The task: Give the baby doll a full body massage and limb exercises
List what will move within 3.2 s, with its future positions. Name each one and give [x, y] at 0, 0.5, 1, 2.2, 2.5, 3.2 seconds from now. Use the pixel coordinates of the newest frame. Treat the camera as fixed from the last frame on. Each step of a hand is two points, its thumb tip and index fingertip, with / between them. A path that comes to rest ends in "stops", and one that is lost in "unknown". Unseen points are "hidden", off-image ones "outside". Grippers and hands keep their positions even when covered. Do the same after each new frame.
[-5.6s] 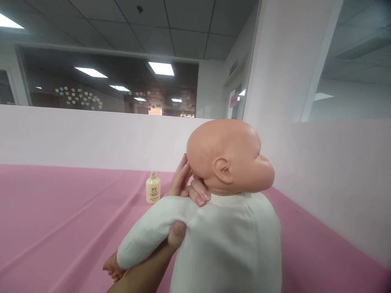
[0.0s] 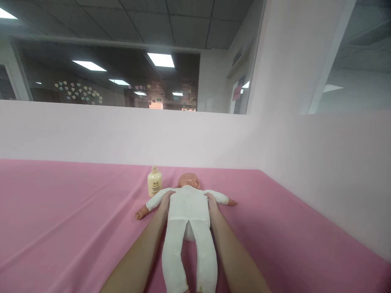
baby doll in white outfit: hidden [189, 212] [189, 216] [191, 222] [189, 222] [187, 220]

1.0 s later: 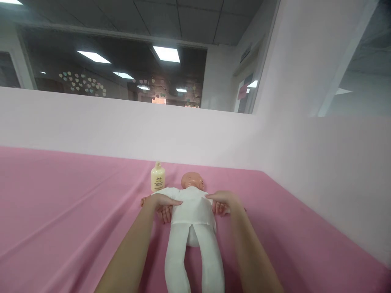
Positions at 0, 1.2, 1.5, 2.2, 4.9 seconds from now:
left hand: [183, 203]/[174, 216] [196, 189]/[197, 179] [193, 185]/[185, 175] [188, 184]/[190, 177] [182, 176]/[185, 172]
right hand: [205, 192]/[213, 204] [201, 183]/[206, 178] [196, 185]/[196, 181] [194, 184]/[195, 180] [192, 177]/[190, 171]

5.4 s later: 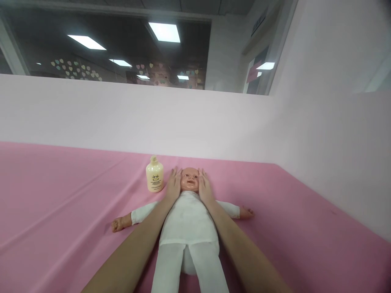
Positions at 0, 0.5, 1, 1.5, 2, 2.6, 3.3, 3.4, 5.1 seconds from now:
left hand: [181, 175]/[184, 169] [181, 175]/[185, 168] [182, 176]/[187, 170] [180, 175]/[183, 170] [186, 178]/[183, 167] [185, 179]/[183, 168] [189, 179]/[185, 167] [189, 179]/[185, 167] [178, 173]/[180, 169]
right hand: [199, 176]/[197, 169] [200, 177]/[196, 170] [202, 177]/[196, 173] [201, 177]/[198, 174] [192, 181]/[196, 170] [195, 179]/[196, 169] [192, 178]/[196, 169] [191, 178]/[196, 169] [200, 176]/[194, 174]

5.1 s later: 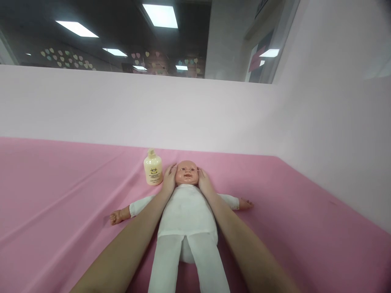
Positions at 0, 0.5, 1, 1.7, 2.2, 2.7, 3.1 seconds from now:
left hand: [177, 165]/[179, 162] [185, 170]/[182, 161] [175, 166]/[176, 162] [184, 170]/[182, 163] [178, 166]/[182, 161] [188, 175]/[181, 160] [188, 183]/[180, 161]
right hand: [199, 169]/[193, 167] [191, 170]/[195, 163] [199, 167]/[194, 164] [193, 170]/[197, 163] [198, 166]/[196, 163] [186, 182]/[200, 163] [186, 187]/[201, 163]

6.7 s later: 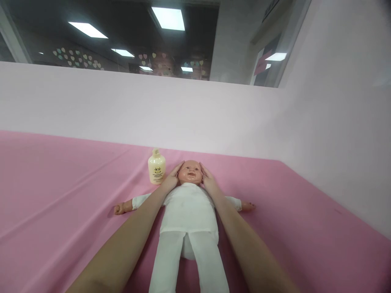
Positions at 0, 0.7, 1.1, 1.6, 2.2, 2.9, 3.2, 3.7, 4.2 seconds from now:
left hand: [183, 180]/[185, 162] [182, 175]/[185, 162] [188, 173]/[184, 161] [187, 172]/[190, 162] [188, 172]/[185, 160] [188, 171]/[185, 160] [188, 172]/[190, 162] [189, 173]/[184, 161] [184, 169]/[184, 162]

